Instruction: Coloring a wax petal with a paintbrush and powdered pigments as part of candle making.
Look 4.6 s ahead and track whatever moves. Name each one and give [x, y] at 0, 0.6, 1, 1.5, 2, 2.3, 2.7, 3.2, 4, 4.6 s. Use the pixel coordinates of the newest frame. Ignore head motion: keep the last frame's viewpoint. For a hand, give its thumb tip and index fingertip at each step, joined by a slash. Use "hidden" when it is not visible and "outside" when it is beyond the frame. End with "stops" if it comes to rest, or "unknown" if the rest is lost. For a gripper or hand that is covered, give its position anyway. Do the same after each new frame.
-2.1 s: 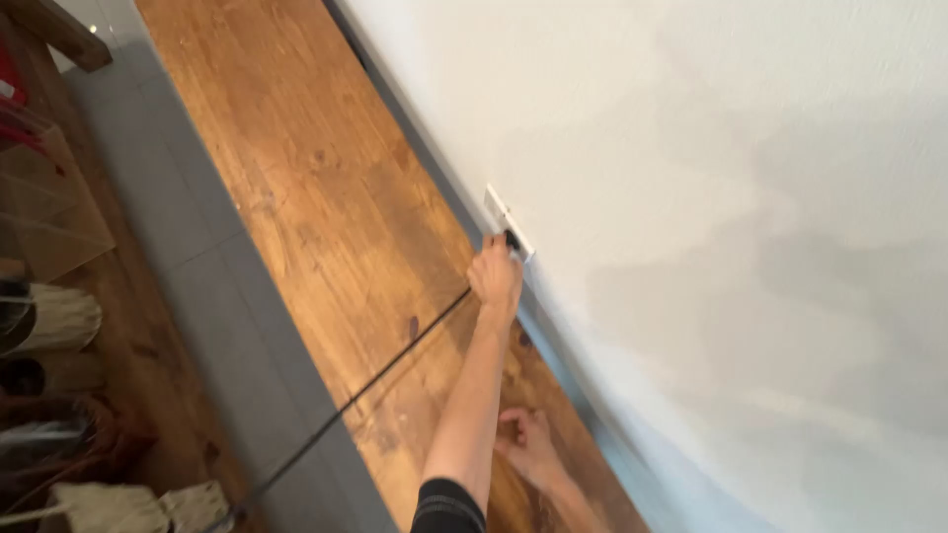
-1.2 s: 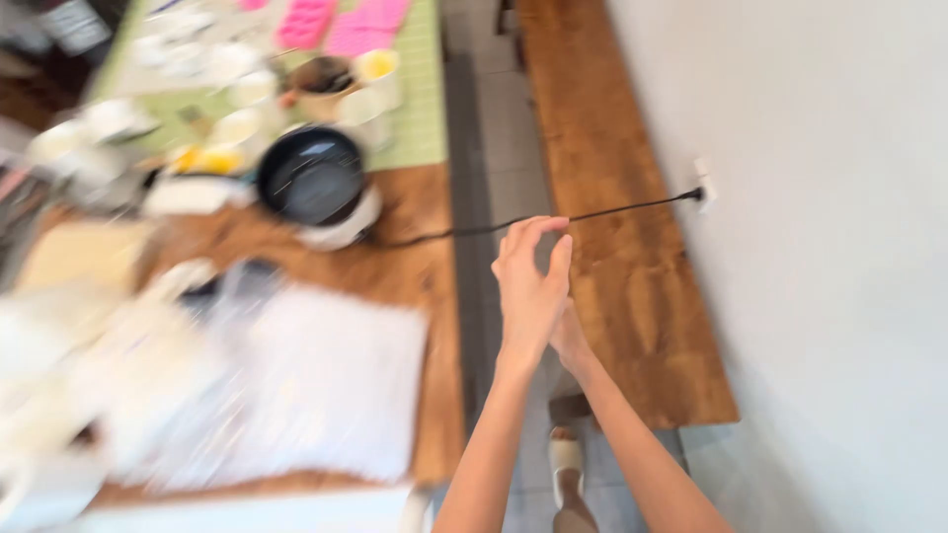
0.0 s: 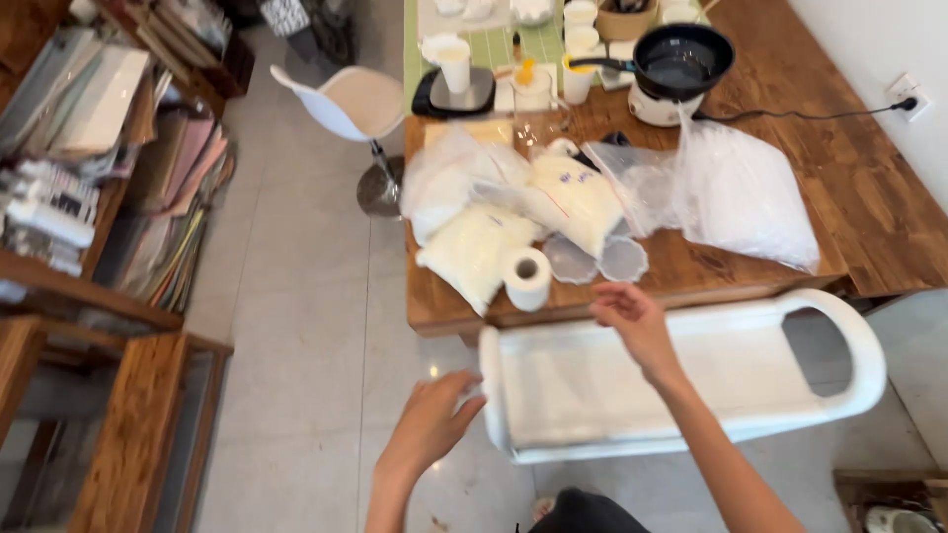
black saucepan: [683, 58] [683, 58] [683, 58] [683, 58] [715, 124] [699, 108] [690, 89] [687, 80] [675, 62] [654, 55]
left hand: [484, 399]/[479, 382] [330, 271]/[341, 261] [290, 181]/[304, 173] [390, 70]/[402, 72] [452, 52]/[460, 58] [483, 59]/[492, 66] [513, 78]/[521, 83] [512, 116]/[520, 119] [510, 109]/[517, 113] [510, 106]/[519, 111]
right hand: [597, 310]/[595, 292] [423, 282]/[425, 274] [383, 217]/[385, 211] [529, 212]/[541, 206] [643, 185]/[659, 208] [624, 195]/[651, 207] [623, 195]/[649, 201] [617, 197]/[650, 208] [613, 194]/[646, 207] [640, 246]/[667, 242]

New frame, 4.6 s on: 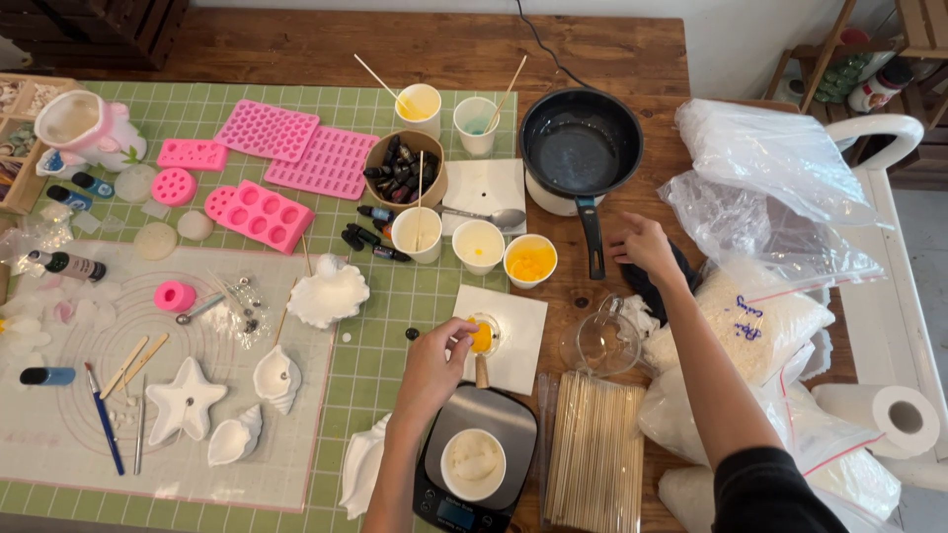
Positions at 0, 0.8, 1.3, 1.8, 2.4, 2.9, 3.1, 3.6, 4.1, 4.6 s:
left hand: [469, 338]/[474, 329] [508, 313]/[512, 303] [524, 306]/[524, 300] [516, 302]/[518, 297] [490, 302]/[492, 293] [257, 390]/[266, 376] [241, 390]/[249, 380] [196, 368]/[206, 357] [182, 372]/[187, 359] [61, 430]/[57, 416]
right hand: [629, 240]/[621, 212] [590, 225]/[591, 228] [641, 161]/[631, 149] [608, 170]/[600, 136] [623, 159]/[618, 128] [552, 327]/[553, 282] [444, 384]/[441, 351] [320, 394]/[326, 386] [282, 412]/[284, 403] [258, 409]/[264, 404]

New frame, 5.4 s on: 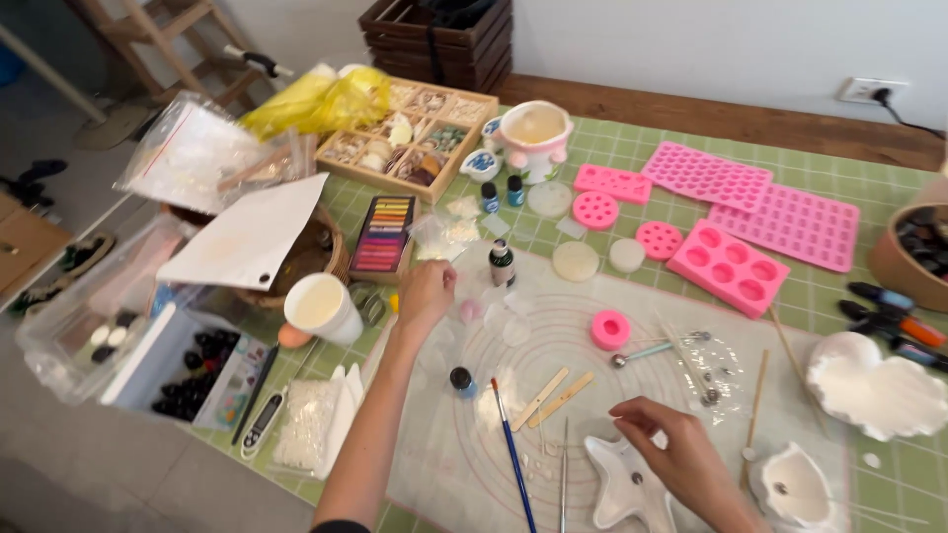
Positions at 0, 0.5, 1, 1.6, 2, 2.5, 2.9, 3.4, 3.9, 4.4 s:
box of colored pastel sticks: [384, 235] [380, 229] [389, 240] [374, 198] [448, 425] [428, 441] [439, 463] stops
pink wax petal: [470, 309] [470, 309] [470, 309] [470, 309] [470, 309] [470, 309] [470, 309] [470, 309] [480, 317] [491, 324]
pink wax petal: hidden [471, 298] [471, 298] [471, 298] [471, 298] [471, 298] [471, 298] [477, 301] [484, 303] [492, 312]
left hand: [449, 280]/[451, 278] [403, 236]/[365, 213] [410, 251]/[359, 211] [398, 201]/[323, 156] [446, 418]/[384, 351] [448, 408]/[408, 351] [440, 239]/[446, 229] [446, 247]/[451, 240] [473, 290]/[471, 285] [459, 295]/[471, 284]
right hand: [621, 428]/[617, 414] [569, 388]/[567, 379] [602, 404]/[596, 393] [604, 427]/[596, 412] [591, 451]/[586, 440] [565, 449]/[559, 438] [568, 454]/[560, 445] [584, 428]/[570, 423] [627, 415]/[608, 412] [621, 406]/[603, 402]

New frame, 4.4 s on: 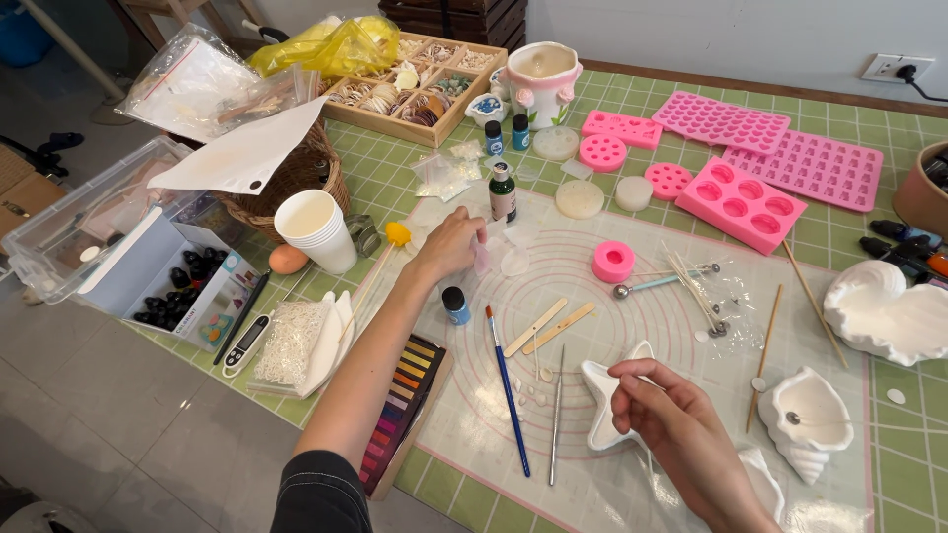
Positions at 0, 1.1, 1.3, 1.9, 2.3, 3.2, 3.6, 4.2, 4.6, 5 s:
dark green bottle with pink label: [502, 194] [536, 193] [531, 169] [580, 197] stops
pink wax petal: [481, 258] [629, 318] [639, 310] [634, 301] [605, 319] [630, 502] outside outside outside outside
pink wax petal: [483, 240] [605, 318] [614, 313] [609, 312] [593, 323] [591, 424] outside [639, 493] [639, 489] [620, 442]
left hand: [465, 253]/[480, 242] [541, 202]/[531, 160] [532, 182]/[521, 153] [523, 200]/[517, 169] [507, 248]/[516, 238] [586, 391]/[562, 373] [586, 399]/[587, 365] [626, 393]/[629, 371] [622, 455]/[618, 441] [600, 419]/[595, 390]
right hand: [634, 383]/[612, 378] [635, 286]/[596, 284] [639, 286]/[604, 283] [631, 290]/[597, 286] [629, 291]/[593, 287] [615, 393]/[571, 385] [625, 493]/[591, 482] [658, 449]/[605, 439] [671, 431]/[604, 429] [680, 430]/[617, 415]

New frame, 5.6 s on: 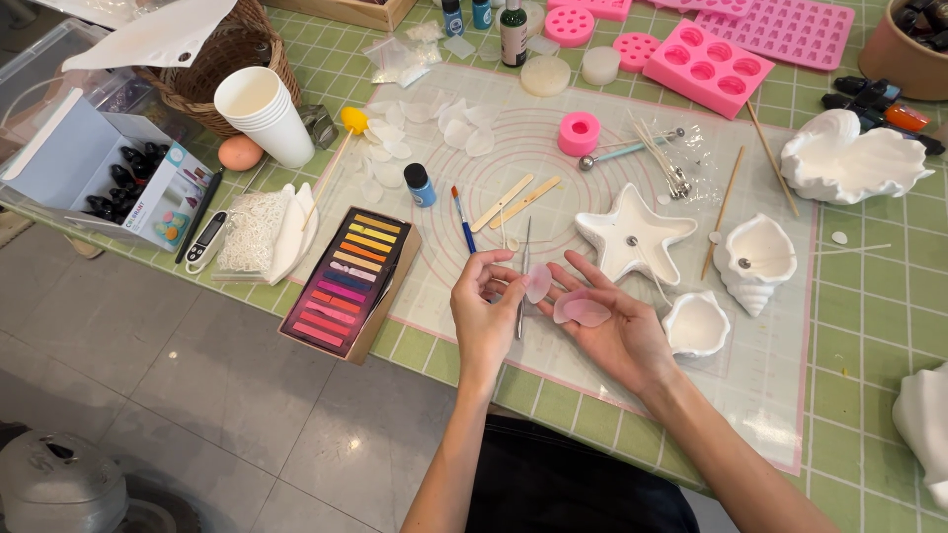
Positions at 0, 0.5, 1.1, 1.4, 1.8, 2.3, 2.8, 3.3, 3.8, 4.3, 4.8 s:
box of colored pastel sticks: [348, 281] [348, 281] [348, 281] [348, 281] [348, 281] [348, 281] [348, 281] [348, 281] [348, 281] [296, 299] [346, 291]
pink wax petal: [584, 309] [586, 317] [585, 315] [579, 330] [539, 289] [558, 295] [570, 270] [558, 286] [549, 281] [542, 286] [527, 284]
pink wax petal: [538, 281] [529, 274] [517, 271] [537, 296] [560, 325] [536, 313] [512, 300] stops
blue paintbrush: [468, 237] [468, 237] [468, 237] [468, 237] [468, 237] [468, 237] [468, 237] [468, 237] [437, 288] [319, 322] [233, 371]
left hand: [529, 279]/[511, 256] [524, 277]/[506, 254] [535, 283]/[517, 261] [572, 305]/[575, 295] [534, 278]/[524, 281] [546, 279]/[533, 281] [513, 292]/[499, 288] [463, 231]/[448, 226] [453, 232]/[460, 222] [406, 263]/[414, 253] [260, 339]/[273, 315]
right hand: [598, 284]/[566, 256] [606, 288]/[572, 260] [601, 329]/[579, 256] [601, 345]/[569, 257] [592, 345]/[559, 274] [585, 277]/[548, 262] [594, 269]/[559, 262] [574, 264]/[549, 274] [570, 268]/[531, 266] [565, 273]/[528, 270] [549, 278]/[512, 274]

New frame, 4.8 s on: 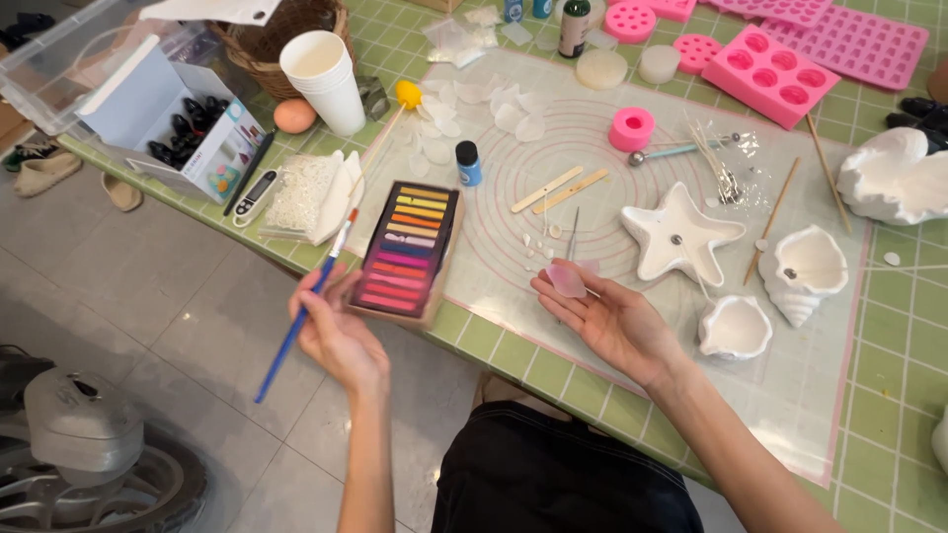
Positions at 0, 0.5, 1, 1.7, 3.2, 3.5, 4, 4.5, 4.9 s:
pink wax petal: [566, 278] [567, 281] [564, 279] [566, 280] [588, 265] [591, 273] stops
blue paintbrush: [305, 308] [325, 275] [382, 242] [441, 278] [532, 302] [525, 309] [522, 323] [540, 323] [531, 325]
left hand: [304, 297]/[317, 276] [343, 256]/[358, 265] [404, 237]/[395, 251] [459, 272]/[470, 281] [572, 299]/[560, 308] [560, 286]/[553, 290] [557, 299]/[549, 299] [576, 305]/[561, 316] [568, 303]/[554, 305]
right hand: [590, 275]/[551, 267] [591, 275]/[553, 271] [591, 275]/[554, 271] [591, 278]/[553, 271] [617, 273]/[581, 256] [618, 275]/[577, 258] [616, 277]/[579, 259] stops

